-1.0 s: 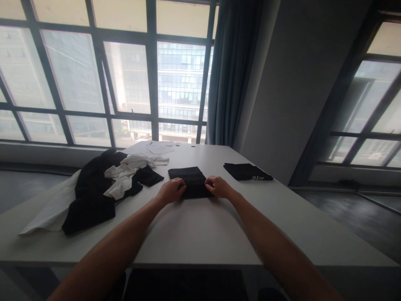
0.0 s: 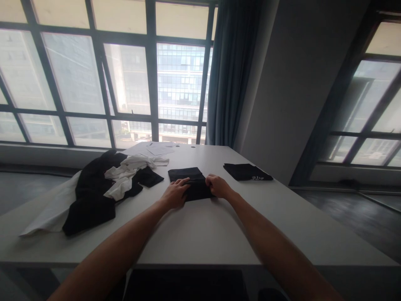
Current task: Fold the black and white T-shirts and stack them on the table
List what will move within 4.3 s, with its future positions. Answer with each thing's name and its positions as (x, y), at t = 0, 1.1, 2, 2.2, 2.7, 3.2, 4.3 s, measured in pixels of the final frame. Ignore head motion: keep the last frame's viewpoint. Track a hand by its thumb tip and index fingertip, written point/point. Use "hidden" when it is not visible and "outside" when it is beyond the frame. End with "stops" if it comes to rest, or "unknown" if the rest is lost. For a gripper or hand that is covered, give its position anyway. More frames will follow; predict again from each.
left hand: (185, 195)/(192, 185) (185, 195)/(192, 179) (185, 195)/(192, 178) (184, 195)/(191, 177) (185, 195)/(190, 176) (185, 195)/(191, 177) (181, 203)/(182, 200)
right hand: (212, 187)/(207, 186) (208, 192)/(202, 187) (200, 191)/(205, 193) (202, 187)/(206, 190) (206, 190)/(209, 191) (207, 187)/(210, 187) (209, 199)/(207, 194)

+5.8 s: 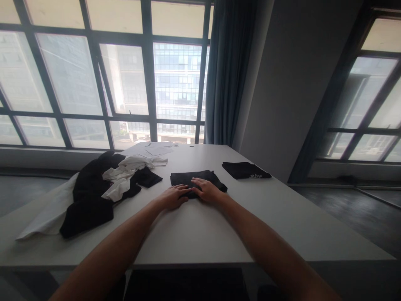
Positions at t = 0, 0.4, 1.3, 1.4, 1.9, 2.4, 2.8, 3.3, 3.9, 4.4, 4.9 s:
folded black T-shirt: (198, 180) (194, 184) (194, 183) (194, 181) (220, 164) (234, 167) (235, 166) stops
white T-shirt: (124, 175) (124, 175) (124, 175) (124, 175) (124, 175) (124, 175) (124, 175) (124, 175) (123, 174) (131, 173) (160, 173)
left hand: (188, 199)/(192, 189) (188, 199)/(192, 189) (185, 193)/(185, 187) (184, 192)/(185, 186) (187, 200)/(189, 194) (187, 200)/(189, 194) (187, 201)/(189, 194) (180, 195)/(180, 189) (142, 171)/(134, 172) (150, 168)/(148, 160) (188, 190)/(195, 176)
right hand: (193, 189)/(191, 182) (206, 183)/(211, 179) (211, 180)/(206, 174) (210, 177)/(205, 171) (232, 154)/(227, 151) (241, 166)/(244, 165) (228, 174)/(225, 171) (226, 174)/(224, 175) (211, 179)/(211, 180) (211, 179)/(211, 180) (194, 185)/(190, 184)

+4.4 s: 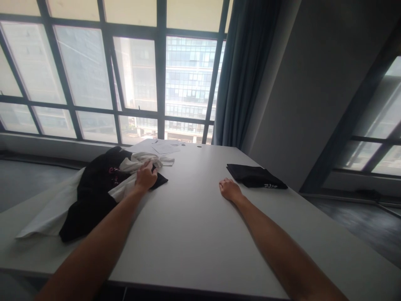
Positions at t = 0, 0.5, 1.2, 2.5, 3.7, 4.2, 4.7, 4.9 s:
white T-shirt: (137, 173) (167, 177) (191, 177) (203, 196) (209, 201) (204, 191) (203, 197) (203, 198)
left hand: (156, 169)/(155, 160) (196, 197)/(204, 182) (178, 178)/(177, 180) (185, 188)/(182, 188) (193, 196)/(193, 194) (173, 170)/(174, 165) (181, 185)/(180, 176) (180, 194)/(180, 184)
right hand: (221, 185)/(220, 186) (202, 190)/(198, 190) (239, 169)/(236, 171) (225, 181)/(225, 180) (202, 186)/(197, 182) (214, 170)/(215, 172) (208, 170)/(210, 176) (210, 171)/(212, 174)

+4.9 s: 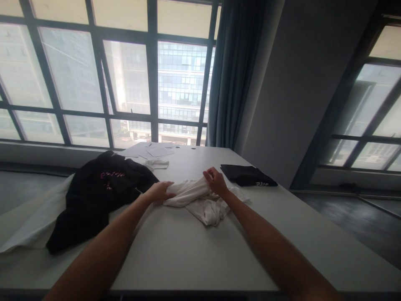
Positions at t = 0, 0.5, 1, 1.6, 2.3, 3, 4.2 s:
left hand: (175, 196)/(175, 187) (154, 175)/(155, 176) (165, 179)/(163, 172) (150, 178)/(154, 177) (167, 184)/(169, 183) (172, 175)/(171, 173) (180, 181)/(177, 182)
right hand: (204, 172)/(207, 175) (217, 176)/(214, 175) (222, 175)/(219, 169) (215, 180)/(216, 175) (215, 190)/(211, 183) (207, 175)/(208, 175) (208, 168)/(206, 175)

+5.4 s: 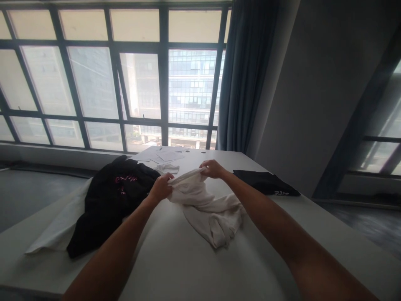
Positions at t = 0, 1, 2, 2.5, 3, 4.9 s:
white T-shirt: (204, 207) (208, 193) (202, 151) (203, 204) (202, 182) (204, 180)
left hand: (171, 186)/(174, 181) (166, 172)/(167, 172) (130, 105)/(131, 101) (172, 145)/(174, 146) (184, 153)/(182, 149) (177, 193)/(177, 192)
right hand: (201, 173)/(200, 172) (248, 169)/(246, 168) (294, 115)/(292, 117) (239, 143)/(239, 144) (222, 155)/(227, 148) (228, 178)/(233, 177)

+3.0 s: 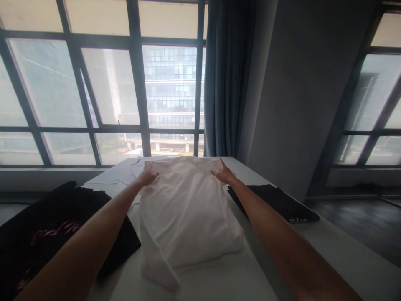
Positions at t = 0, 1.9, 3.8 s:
white T-shirt: (187, 212) (188, 218) (195, 237)
left hand: (159, 171)/(158, 165) (139, 257)/(140, 253) (184, 188)/(185, 181)
right hand: (211, 170)/(217, 159) (223, 206)/(229, 202) (217, 214)/(218, 212)

